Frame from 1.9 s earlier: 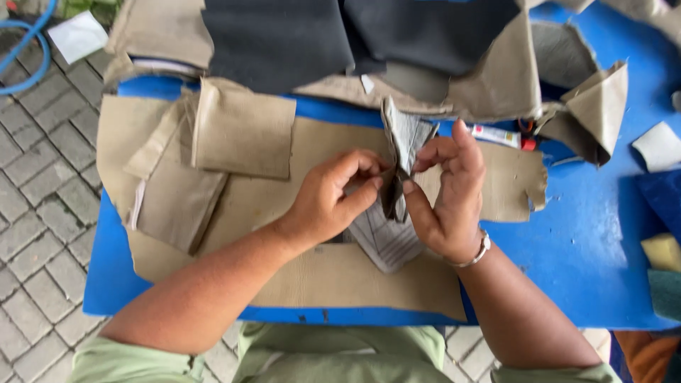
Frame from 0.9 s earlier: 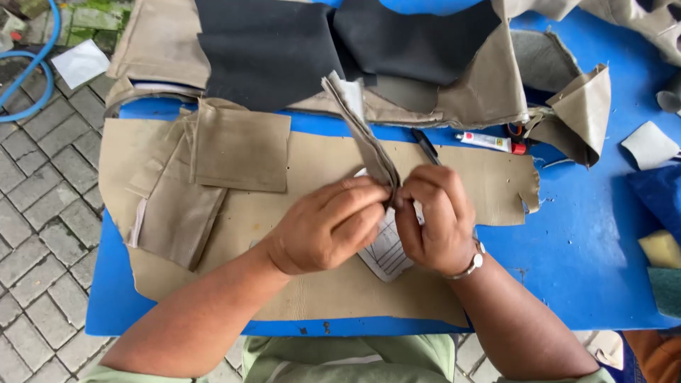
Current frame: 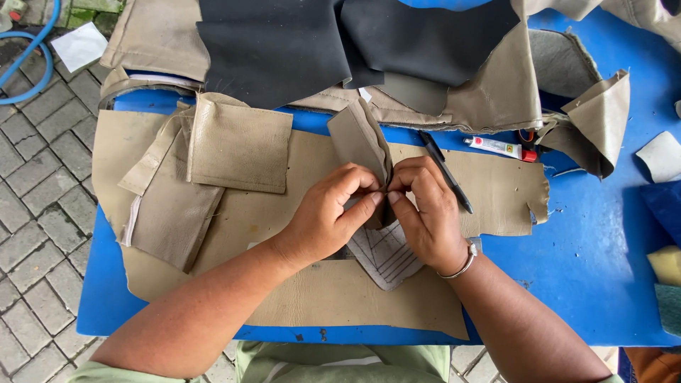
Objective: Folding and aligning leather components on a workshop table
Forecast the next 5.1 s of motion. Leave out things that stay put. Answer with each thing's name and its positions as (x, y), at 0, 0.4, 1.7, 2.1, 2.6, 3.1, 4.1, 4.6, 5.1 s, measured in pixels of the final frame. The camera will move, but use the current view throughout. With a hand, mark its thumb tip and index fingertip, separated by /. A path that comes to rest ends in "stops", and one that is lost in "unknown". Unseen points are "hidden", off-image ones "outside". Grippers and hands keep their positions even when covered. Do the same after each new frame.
folded tan leather piece: (371, 162) (369, 162) (370, 163) (371, 170) (370, 169) (364, 171) (368, 174) (368, 173) (371, 180)
right hand: (394, 188)/(394, 188) (391, 188)/(396, 178) (392, 187)/(392, 186) (397, 186)/(396, 188) (391, 192)/(400, 175) (393, 194)/(394, 167) (393, 192)/(399, 167) (386, 199)/(392, 171) (376, 207)/(381, 174)

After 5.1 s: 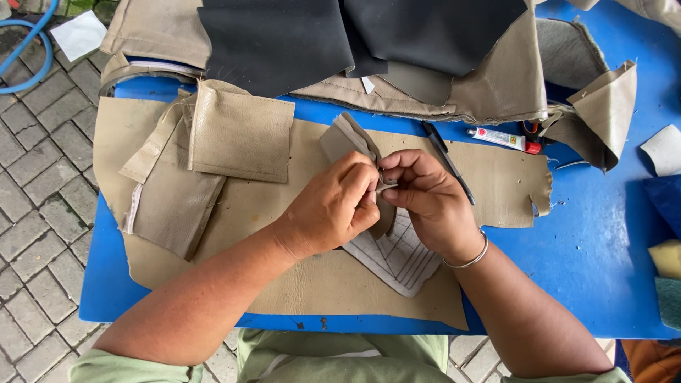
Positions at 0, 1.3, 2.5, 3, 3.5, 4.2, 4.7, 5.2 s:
folded tan leather piece: (372, 170) (381, 171) (357, 170) stops
left hand: (375, 191)/(370, 191) (379, 181)/(378, 179) (359, 182)/(354, 176) (359, 181)/(358, 174) (355, 182)/(353, 178) (360, 180)/(365, 172) (361, 177)/(351, 176) (352, 186)/(342, 185)
right hand: (377, 198)/(383, 164) (389, 184)/(389, 148) (371, 181)/(374, 174) (373, 179)/(375, 176) (377, 173)/(378, 172) (372, 180)/(373, 179) (368, 185)/(371, 184) (372, 184)/(375, 186)

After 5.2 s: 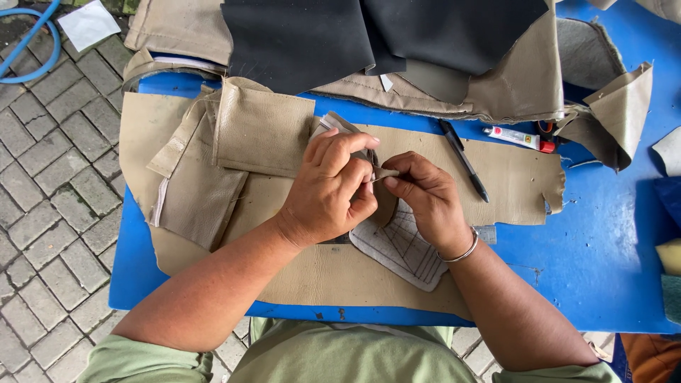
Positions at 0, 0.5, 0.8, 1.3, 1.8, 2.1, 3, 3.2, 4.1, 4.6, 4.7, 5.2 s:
left hand: (369, 181)/(360, 180) (366, 174)/(386, 167) (385, 187)/(372, 184) (377, 179)/(375, 171) (378, 181)/(372, 179) (375, 184)/(367, 181) (374, 181)/(374, 175) (377, 180)/(374, 176) (373, 174)/(374, 167) (376, 181)/(370, 174) (375, 185)/(371, 175) (378, 178)/(375, 169)

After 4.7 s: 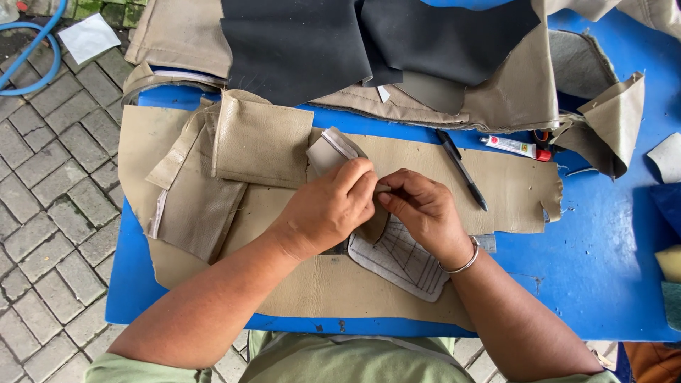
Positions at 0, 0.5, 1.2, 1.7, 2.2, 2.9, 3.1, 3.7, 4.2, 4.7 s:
folded tan leather piece: (369, 184) (374, 182) (372, 186) (378, 183) (379, 184) (376, 183) (376, 183) (378, 180) (375, 173) (379, 154)
left hand: (375, 194)/(371, 185) (378, 188)/(375, 180) (374, 198)/(371, 186) (375, 190)/(372, 183) (378, 188)/(384, 177) (370, 189)/(366, 185) (381, 198)/(373, 182) (375, 190)/(375, 180) (388, 196)/(377, 176) (388, 204)/(381, 184)
right hand: (377, 196)/(378, 191) (385, 189)/(385, 186) (379, 196)/(382, 192) (394, 185)/(393, 176) (390, 184)/(388, 178) (387, 190)/(386, 185) (383, 188)/(381, 184) (396, 176)/(394, 173) (390, 187)/(386, 172) (392, 189)/(394, 180)

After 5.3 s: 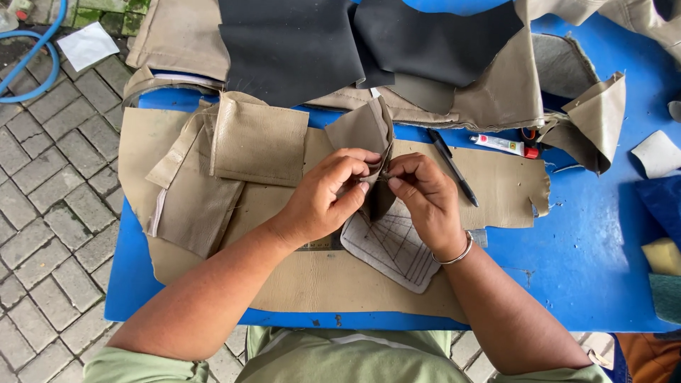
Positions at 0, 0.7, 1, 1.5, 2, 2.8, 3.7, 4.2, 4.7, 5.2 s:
folded tan leather piece: (373, 156) (374, 156) (375, 157) (376, 157) (375, 158) (374, 165) (361, 138) (359, 141) (363, 144) (380, 135)
left hand: (371, 184)/(370, 177) (373, 187)/(369, 178) (375, 185)/(370, 176) (375, 187)/(372, 178) (376, 192)/(372, 185) (375, 190)/(370, 185) (374, 197)/(379, 197) (365, 176)/(367, 159) (378, 190)/(381, 173) (372, 188)/(377, 177)
right hand: (390, 179)/(393, 178) (390, 177)/(402, 154) (392, 190)/(399, 175) (385, 178)/(393, 159) (385, 177)/(391, 161) (397, 183)/(400, 165) (389, 186)/(406, 159) (388, 175)/(404, 141) (392, 175)/(395, 149) (388, 183)/(401, 147)

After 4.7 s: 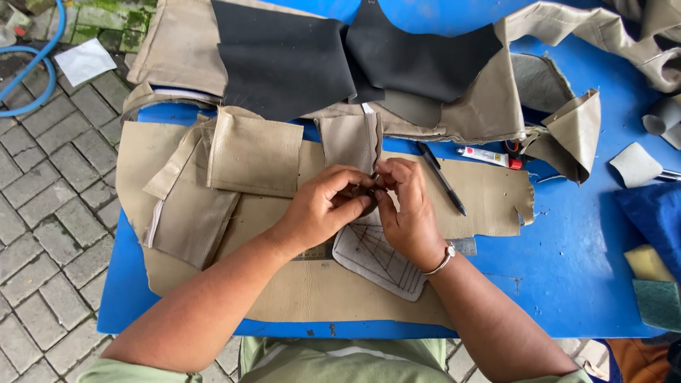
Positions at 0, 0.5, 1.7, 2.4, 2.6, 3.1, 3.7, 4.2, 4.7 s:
folded tan leather piece: (354, 157) (370, 149) (360, 154) (357, 152) (357, 149) (362, 154) (357, 152) stops
left hand: (369, 201)/(371, 185) (363, 199)/(368, 188) (364, 203)/(362, 182) (362, 204)/(361, 183) (366, 205)/(363, 179) (365, 204)/(367, 191) (372, 216)/(366, 183) (366, 198)/(374, 194) (363, 194)/(363, 181)
right hand: (383, 187)/(384, 162) (379, 195)/(390, 160) (375, 191)/(381, 167) (371, 196)/(378, 165) (373, 194)/(378, 166) (372, 197)/(377, 175) (372, 195)/(377, 167) (373, 190)/(374, 177) (375, 191)/(379, 162)

